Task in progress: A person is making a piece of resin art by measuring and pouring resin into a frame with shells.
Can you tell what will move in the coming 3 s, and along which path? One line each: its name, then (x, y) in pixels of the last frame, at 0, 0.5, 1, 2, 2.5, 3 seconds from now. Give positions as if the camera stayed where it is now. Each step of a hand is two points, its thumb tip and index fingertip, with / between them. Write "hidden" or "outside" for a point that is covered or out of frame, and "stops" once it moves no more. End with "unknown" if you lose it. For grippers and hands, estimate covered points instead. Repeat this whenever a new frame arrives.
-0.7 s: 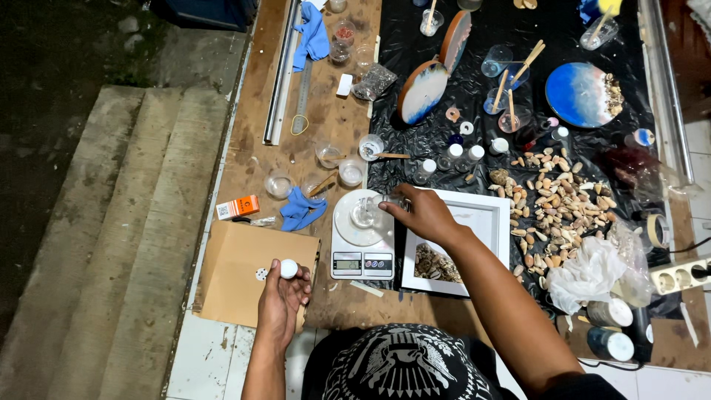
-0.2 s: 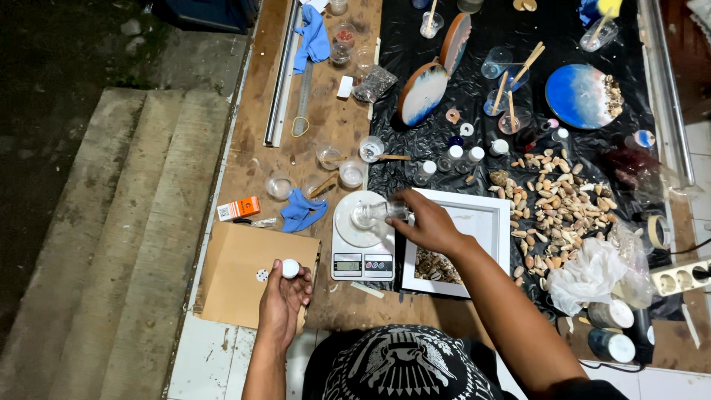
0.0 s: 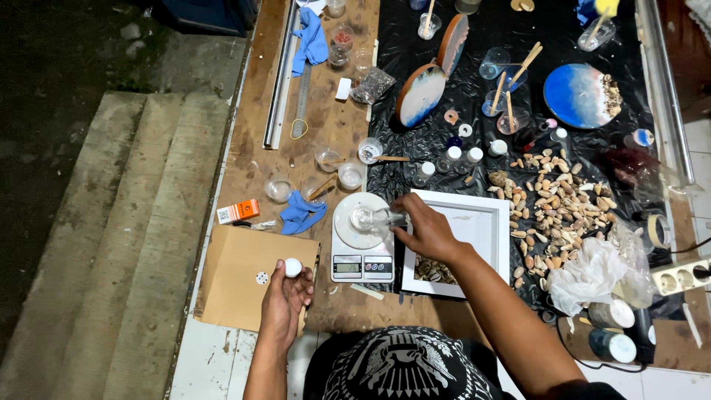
small clear bottle: (388, 218) (386, 218) (387, 214) (483, 180) (465, 178) (465, 178)
white bottle cap: (292, 268) (348, 229) (362, 212) (484, 175) (468, 174) (468, 174)
left hand: (281, 261)/(301, 269) (353, 236)/(343, 226) (362, 220)/(358, 209) (349, 251)/(337, 231) (349, 233)/(326, 216) (378, 235)/(348, 212)
right hand: (393, 229)/(394, 208) (400, 227)/(392, 208) (396, 223)/(388, 205) (471, 190)/(485, 171) (466, 194)/(470, 173) (496, 250)/(488, 242)

